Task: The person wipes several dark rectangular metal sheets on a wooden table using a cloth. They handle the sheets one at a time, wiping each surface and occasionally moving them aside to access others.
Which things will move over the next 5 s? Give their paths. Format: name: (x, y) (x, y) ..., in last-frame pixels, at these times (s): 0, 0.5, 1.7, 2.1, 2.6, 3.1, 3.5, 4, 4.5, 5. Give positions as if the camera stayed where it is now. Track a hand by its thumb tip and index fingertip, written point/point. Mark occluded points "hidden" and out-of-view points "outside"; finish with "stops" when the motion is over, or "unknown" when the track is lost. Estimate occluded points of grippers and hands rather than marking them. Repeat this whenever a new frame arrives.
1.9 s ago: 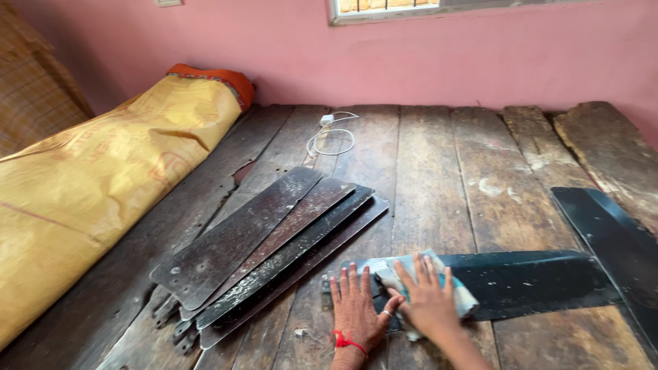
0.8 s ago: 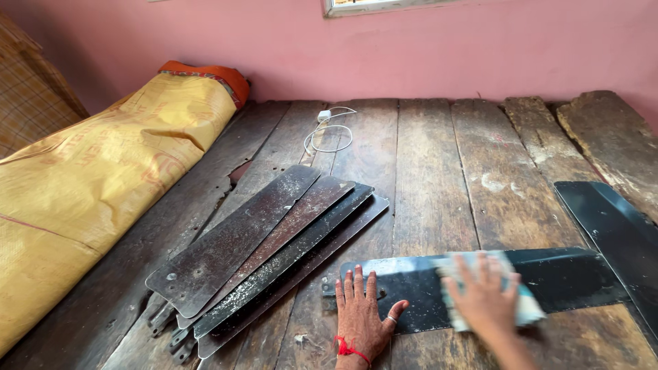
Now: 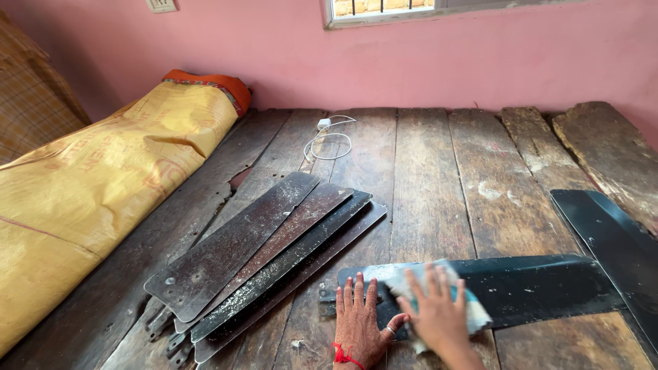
white and teal cloth: (440, 303) (485, 296) (542, 292) (535, 296) (525, 284) (538, 289) (495, 288) (339, 285) (267, 307) (267, 307)
glossy black metal fan blade: (485, 294) (480, 291) (487, 291) (480, 294) (472, 289) (479, 285) (465, 292) (483, 297) (488, 299) (472, 289)
left hand: (408, 317)/(368, 278) (410, 318)/(372, 281) (414, 307)/(381, 283) (433, 312)/(408, 284) (463, 306)/(437, 269) (484, 312)/(449, 263) (464, 307)/(424, 269) (379, 301)/(341, 270) (398, 335)/(365, 281) (396, 317)/(343, 268)
right hand: (405, 298)/(413, 268) (443, 288)/(454, 260) (498, 283)/(511, 253) (495, 296)/(499, 262) (490, 283)/(494, 251) (504, 278)/(508, 252) (460, 281)/(466, 256) (373, 284)/(366, 275) (409, 293)/(448, 279) (457, 298)/(493, 300)

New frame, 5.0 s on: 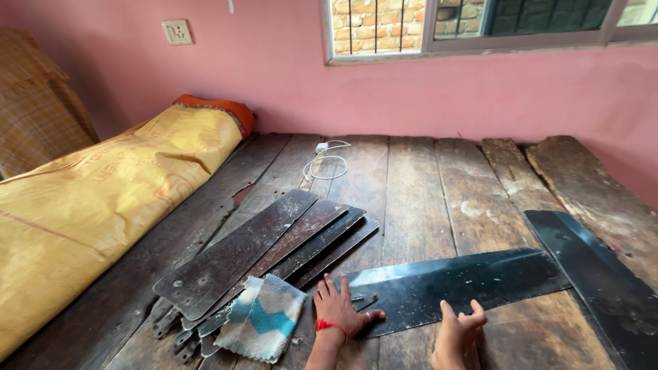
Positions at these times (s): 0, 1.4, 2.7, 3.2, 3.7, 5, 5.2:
glossy black metal fan blade: (454, 289) (482, 284) outside outside outside hidden hidden
left hand: (387, 313)/(339, 270) (419, 304)/(391, 285) (603, 354)/(607, 358) (614, 351)/(621, 355) (639, 360)/(628, 320) (270, 277)/(259, 243) (223, 270)/(201, 243)
right hand: (442, 299)/(474, 301) (462, 308)/(460, 297) outside outside (657, 335)/outside (276, 277)/(276, 246) (236, 280)/(241, 253)

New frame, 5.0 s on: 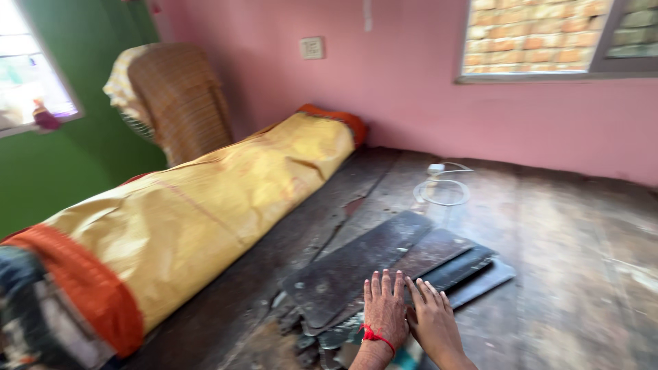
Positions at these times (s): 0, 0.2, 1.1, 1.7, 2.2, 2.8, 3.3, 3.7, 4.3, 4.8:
white and teal cloth: (403, 356) (403, 356) (403, 356) (403, 356) (403, 356) (403, 356) (416, 351) (438, 339) outside outside
dark brown metal fan blade: (357, 266) (357, 266) (385, 268) (560, 322) outside outside outside outside outside outside
left hand: (404, 309)/(397, 270) (356, 289)/(339, 257) (295, 271)/(299, 280) (443, 306)/(444, 314) (508, 354)/(505, 360) outside/(486, 343) outside/(435, 350) (463, 363)/(451, 337) (549, 360)/outside (527, 358)/(498, 338)
right hand: (407, 310)/(410, 277) (364, 301)/(372, 274) (355, 297)/(367, 272) (507, 338)/(518, 312) outside outside/(520, 361) outside/(447, 348) outside/(505, 326) outside outside/(582, 348)

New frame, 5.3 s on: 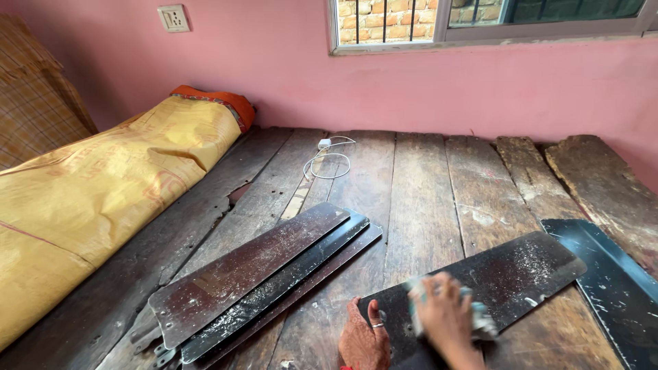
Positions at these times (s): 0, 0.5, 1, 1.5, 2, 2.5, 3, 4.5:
white and teal cloth: (450, 310) (453, 307) (451, 314) (376, 324) (429, 290) (448, 287) (492, 269) (480, 279)
dark brown metal fan blade: (474, 294) (471, 293) (467, 298) (441, 299) (428, 298) (427, 293) (426, 291) (441, 283)
left hand: (372, 301)/(355, 299) (378, 302)/(354, 295) (359, 311)/(355, 296) (337, 305)/(322, 278) (429, 335)/(389, 279) (434, 318)/(400, 272) (449, 300)/(442, 271) (456, 297)/(451, 266)
right hand: (415, 299)/(424, 283) (424, 283)/(438, 274) (420, 292)/(435, 280) (371, 339)/(380, 303) (431, 295)/(430, 274) (452, 279)/(448, 260) (497, 256)/(491, 240) (496, 264)/(469, 243)

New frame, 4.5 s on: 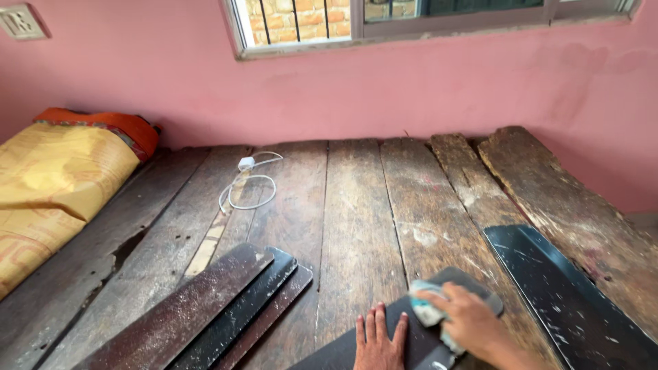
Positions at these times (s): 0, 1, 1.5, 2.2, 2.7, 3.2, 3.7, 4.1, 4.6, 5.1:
white and teal cloth: (435, 309) (460, 292) (445, 308) (405, 342) outside outside (423, 356) (450, 331) outside outside
dark brown metal fan blade: (391, 336) (370, 358) (383, 368) outside outside outside outside outside stops
left hand: (409, 349)/(401, 309) outside/(383, 319) outside/(371, 341) outside/(361, 345) outside/(357, 355) outside/(377, 362) outside/(357, 357) outside/(355, 357) outside/(340, 356) outside/(336, 353)
right hand: (449, 306)/(416, 282) (461, 303)/(446, 271) (437, 316)/(428, 284) (412, 352)/(397, 317) (393, 343)/(387, 316) (414, 347)/(411, 314) (397, 331)/(414, 312) (442, 288)/(451, 279) (402, 335)/(405, 306) (378, 361)/(379, 330)

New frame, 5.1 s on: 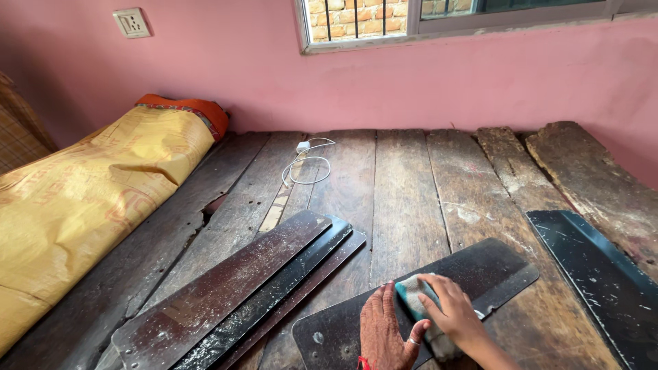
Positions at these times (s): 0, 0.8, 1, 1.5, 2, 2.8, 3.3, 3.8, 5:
white and teal cloth: (428, 310) (442, 302) (394, 312) (345, 332) (357, 333) outside (341, 346) (376, 340) (479, 280)
dark brown metal fan blade: (418, 306) (418, 309) (413, 308) (420, 319) (421, 330) (433, 324) (427, 331) (420, 323) (421, 304)
left hand: (428, 321)/(386, 282) (415, 315)/(374, 285) (393, 311)/(357, 291) (333, 329)/(307, 311) (315, 345)/(293, 301) (296, 347)/(248, 308) (349, 366)/(296, 301) (350, 350)/(327, 312) (462, 322)/(432, 287)
right hand: (419, 296)/(420, 275) (403, 293)/(410, 266) (389, 310)/(383, 288) (334, 337)/(335, 307) (347, 340)/(354, 310) outside/(311, 349) (333, 354)/(333, 318) (361, 339)/(363, 305) (476, 280)/(478, 254)

